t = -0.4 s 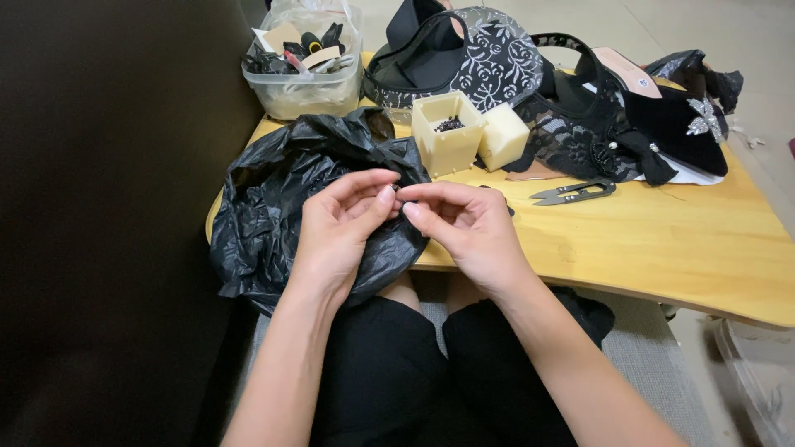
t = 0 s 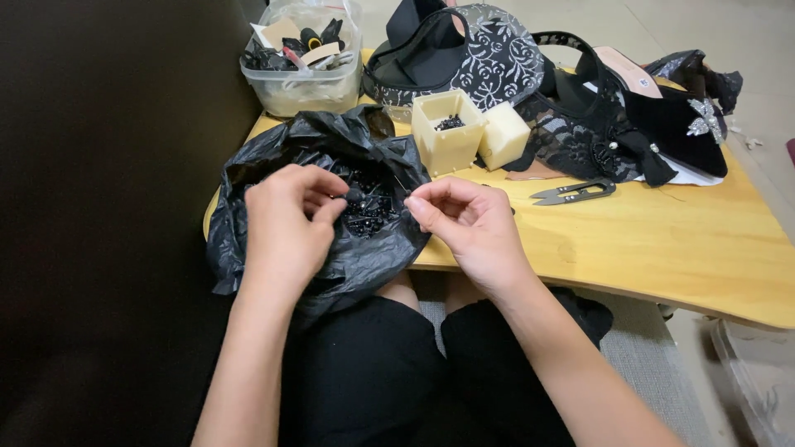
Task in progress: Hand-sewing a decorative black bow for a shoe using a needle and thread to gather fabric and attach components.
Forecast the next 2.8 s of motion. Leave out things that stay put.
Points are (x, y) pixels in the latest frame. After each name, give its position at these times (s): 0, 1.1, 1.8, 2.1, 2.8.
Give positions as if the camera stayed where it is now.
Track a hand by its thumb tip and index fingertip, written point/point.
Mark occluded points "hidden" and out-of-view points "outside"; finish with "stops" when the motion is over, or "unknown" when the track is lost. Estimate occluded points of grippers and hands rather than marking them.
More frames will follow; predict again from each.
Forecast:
left hand: (343, 199)/(348, 185) (371, 223)/(373, 227) (382, 182)/(376, 174) (382, 181)/(375, 176) (325, 194)/(323, 192)

